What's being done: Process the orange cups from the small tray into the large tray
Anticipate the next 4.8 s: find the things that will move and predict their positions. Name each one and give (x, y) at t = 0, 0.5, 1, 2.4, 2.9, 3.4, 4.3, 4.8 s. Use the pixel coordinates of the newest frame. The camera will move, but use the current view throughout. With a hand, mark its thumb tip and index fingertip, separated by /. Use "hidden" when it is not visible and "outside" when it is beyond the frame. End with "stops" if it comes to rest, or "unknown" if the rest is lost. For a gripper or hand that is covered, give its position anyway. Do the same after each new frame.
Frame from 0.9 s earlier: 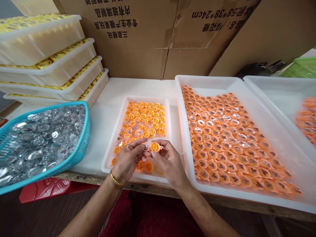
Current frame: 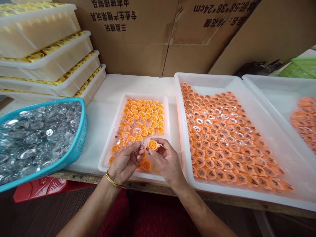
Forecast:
orange candy cup: (153, 145) (153, 143) (153, 143) (204, 87) hidden hidden hidden hidden
clear printed round lid: (144, 143) (152, 142) (153, 143) (204, 87) hidden hidden hidden hidden
left hand: (140, 143)/(141, 143) (151, 142)/(148, 147) (153, 143)/(148, 148) unknown
right hand: (150, 149)/(152, 140) (152, 148)/(152, 138) (152, 146)/(153, 138) (208, 83)/(206, 81) (198, 85)/(199, 86) unknown

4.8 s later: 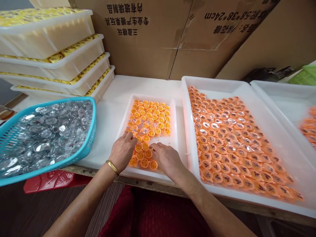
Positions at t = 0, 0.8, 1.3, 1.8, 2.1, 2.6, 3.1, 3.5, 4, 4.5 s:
orange candy cup: (149, 153) (149, 153) (154, 152) (156, 148) (157, 148) (165, 141) (165, 144) (161, 148) (164, 145) (163, 146)
clear printed round lid: hidden (147, 147) (146, 147) (146, 156) (149, 149) (151, 147) (153, 146) (161, 147) stops
left hand: (133, 142)/(135, 144) (147, 147)/(146, 146) (145, 149)/(145, 147) (149, 150)/(149, 152) (150, 143)/(153, 143) (154, 150)/(158, 145) (154, 146)/(154, 142) (162, 143)/(162, 141) (165, 144)/(161, 142) (165, 143)/(159, 145)
right hand: (156, 153)/(151, 149) (157, 151)/(152, 150) (161, 151)/(157, 154) (163, 148)/(162, 150) (163, 149)/(162, 150) (169, 139)/(169, 141) (169, 142)/(170, 144) (165, 145)/(165, 146) (164, 146)/(167, 140) (165, 145)/(168, 138)

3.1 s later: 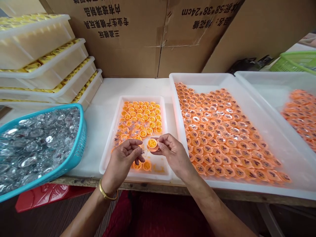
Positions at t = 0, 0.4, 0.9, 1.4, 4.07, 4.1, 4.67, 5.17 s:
orange candy cup: (147, 165) (147, 165) (147, 165) (147, 165) (147, 165) (147, 165) (147, 166) (150, 159)
clear printed round lid: (142, 147) (149, 147) (152, 144) (151, 145) hidden hidden hidden hidden
left hand: (142, 147)/(143, 143) (150, 144)/(150, 141) (153, 144)/(150, 142) (152, 143)/(148, 145) (143, 132)/(142, 135) (143, 132)/(142, 135) (125, 149)/(130, 151) (123, 142)/(124, 142)
right hand: (157, 141)/(158, 143) (153, 145)/(153, 146) stops

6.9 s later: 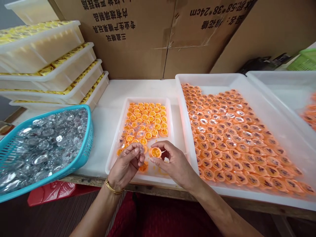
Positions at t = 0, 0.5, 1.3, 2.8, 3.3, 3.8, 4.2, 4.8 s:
clear printed round lid: (139, 149) (149, 152) (153, 150) hidden hidden hidden hidden hidden
left hand: (140, 149)/(141, 148) (148, 148)/(149, 149) (157, 148)/(154, 144) unknown
right hand: (152, 157)/(151, 147) (152, 158)/(147, 149) (151, 154)/(147, 145) (200, 81)/(202, 82) (195, 81)/(197, 82) (199, 76)/(194, 76) (160, 138)/(159, 136) (155, 142)/(154, 136)

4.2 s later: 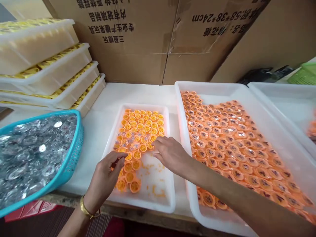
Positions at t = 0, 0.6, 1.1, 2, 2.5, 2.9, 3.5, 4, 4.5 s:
orange candy cup: (136, 165) (136, 165) (136, 165) (143, 172) (139, 168) (140, 167) (142, 163) (142, 164) (146, 164)
clear printed round lid: hidden hidden (111, 161) (109, 175) (124, 176) (127, 173) (131, 169) (140, 165) (146, 165)
left hand: (124, 158)/(128, 156) (129, 147)/(131, 147) (117, 157)/(117, 161) (117, 171)/(117, 175) (129, 172)/(131, 170) (138, 179)/(137, 174) (137, 174)/(133, 160) (142, 172)/(146, 160) (147, 169)/(152, 159)
right hand: (155, 153)/(155, 151) (150, 157)/(149, 151) (142, 170)/(140, 167) (149, 167)/(147, 170) (145, 170)/(144, 171) (144, 171)/(147, 168) (146, 166)/(148, 164) (147, 165)/(146, 162) (147, 164)/(152, 153)

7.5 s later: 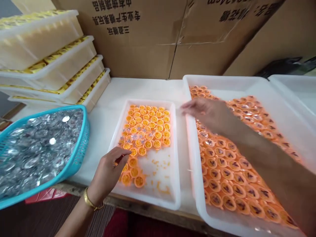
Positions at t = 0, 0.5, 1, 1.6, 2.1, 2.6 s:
orange candy cup: (140, 181) (140, 181) (149, 174) (147, 166) (150, 165) (147, 162)
clear printed round lid: hidden hidden hidden (136, 168) (143, 166) (146, 164)
left hand: (128, 155)/(132, 154) (117, 163)/(121, 164) (121, 159)/(123, 161) (139, 164)/(139, 164) (146, 171)/(143, 162) (144, 171)/(144, 158)
right hand: (188, 112)/(185, 110) (147, 178)/(145, 179) (155, 171)/(154, 176) (149, 167)/(152, 166) (154, 167)/(157, 165) (152, 163)/(154, 162)

